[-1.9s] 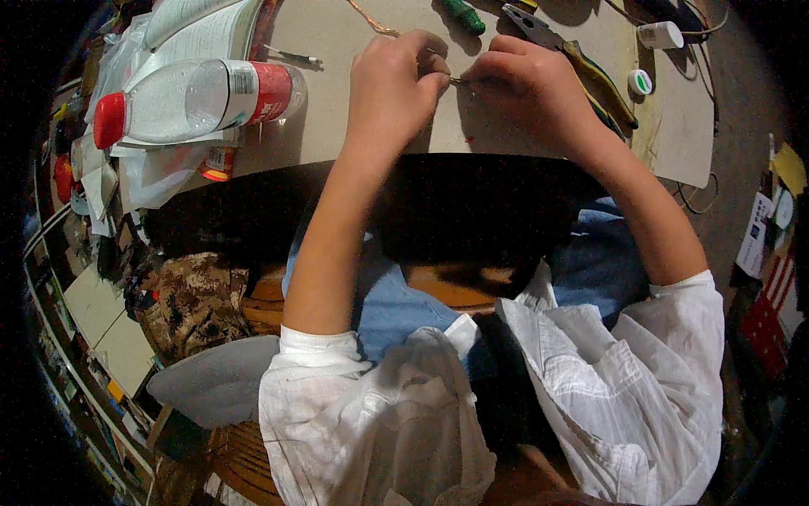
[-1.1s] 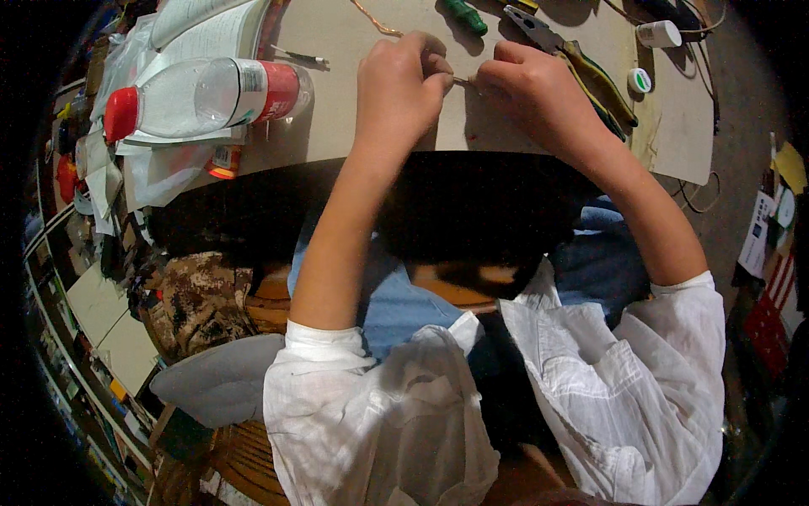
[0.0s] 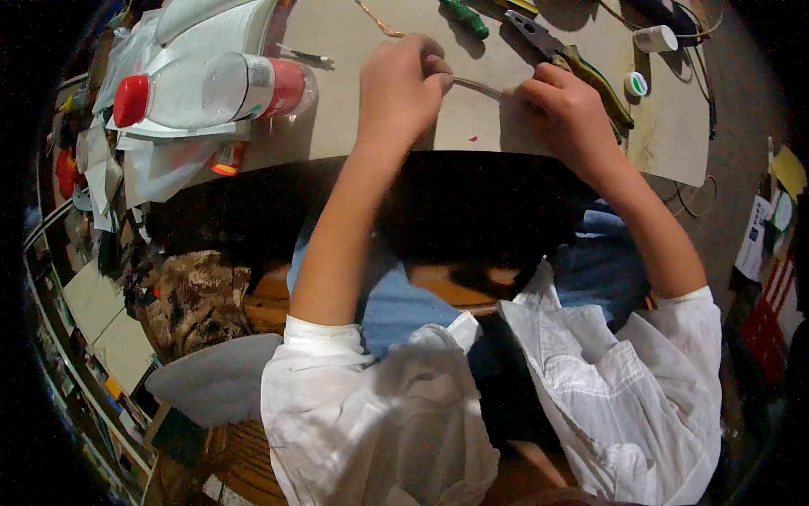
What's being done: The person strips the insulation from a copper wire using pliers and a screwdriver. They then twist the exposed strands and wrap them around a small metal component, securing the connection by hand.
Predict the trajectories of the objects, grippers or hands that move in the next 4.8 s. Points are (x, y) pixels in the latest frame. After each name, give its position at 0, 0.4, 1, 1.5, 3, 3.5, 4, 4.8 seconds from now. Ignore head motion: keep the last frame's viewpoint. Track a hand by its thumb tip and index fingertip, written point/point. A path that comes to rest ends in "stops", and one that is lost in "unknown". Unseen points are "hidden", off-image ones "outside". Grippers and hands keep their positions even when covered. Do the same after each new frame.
pliers with yellow-black handles: (569, 61) (569, 61) (569, 61) (569, 61) (569, 61) (569, 61) (569, 61) (597, 65)
right hand: (521, 105)/(523, 96) (500, 105)/(496, 91) (493, 100)/(490, 83) (490, 98)/(487, 81) (505, 98)/(502, 86) (504, 93)/(497, 81) (511, 93)/(497, 79) (512, 84)/(501, 69)

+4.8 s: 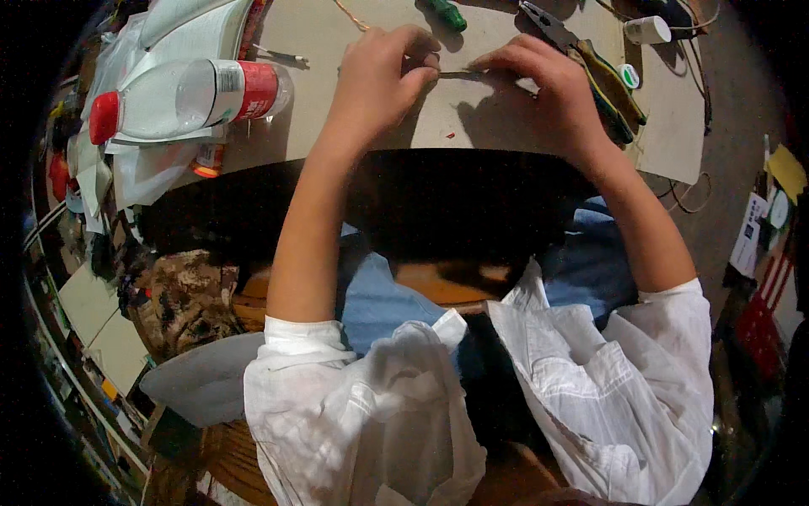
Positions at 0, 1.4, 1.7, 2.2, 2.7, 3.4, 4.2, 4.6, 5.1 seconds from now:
left hand: (426, 70)/(426, 48) (435, 66)/(434, 40) (436, 66)/(434, 40) (436, 67)/(434, 41) (438, 69)/(432, 42) (439, 68)/(428, 42) (435, 71)/(427, 47) (452, 76)/(451, 43) (452, 76)/(448, 45)
right hand: (495, 77)/(482, 61) (478, 76)/(469, 65) (475, 76)/(466, 64) (478, 76)/(467, 65) (488, 76)/(481, 66) (496, 85)/(489, 74) (516, 97)/(506, 82) (501, 95)/(497, 82) (496, 97)/(492, 81)

